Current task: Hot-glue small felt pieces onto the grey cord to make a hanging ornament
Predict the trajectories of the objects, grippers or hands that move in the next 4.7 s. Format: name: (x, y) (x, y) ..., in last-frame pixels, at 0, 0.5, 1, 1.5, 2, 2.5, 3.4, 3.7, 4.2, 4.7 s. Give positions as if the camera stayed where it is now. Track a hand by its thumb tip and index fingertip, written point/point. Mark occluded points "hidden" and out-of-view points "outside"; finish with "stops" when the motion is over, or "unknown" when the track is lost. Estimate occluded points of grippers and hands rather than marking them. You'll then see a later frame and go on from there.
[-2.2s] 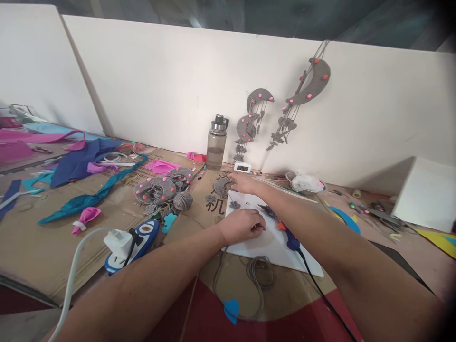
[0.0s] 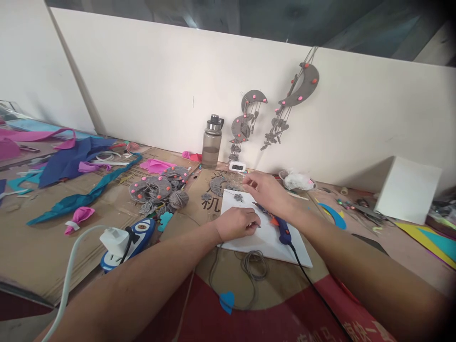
grey cord: (251, 269) (256, 269) (255, 269) (253, 261) (262, 256) (264, 261) (259, 268) (257, 271) (250, 264) (255, 270)
left hand: (253, 225)/(257, 227) (254, 205)/(258, 205) (255, 194)/(254, 193) (231, 181)/(228, 186) (231, 181)/(227, 184) (229, 166)/(225, 167) (230, 187)/(226, 190) (228, 188)/(225, 190) (226, 188)/(223, 190) (223, 188)/(223, 190)
right hand: (246, 185)/(245, 187) (277, 210)/(282, 195) (264, 214)/(254, 220) (262, 249)/(249, 254) (287, 211)/(283, 207) (275, 218)/(276, 221) outside outside outside outside

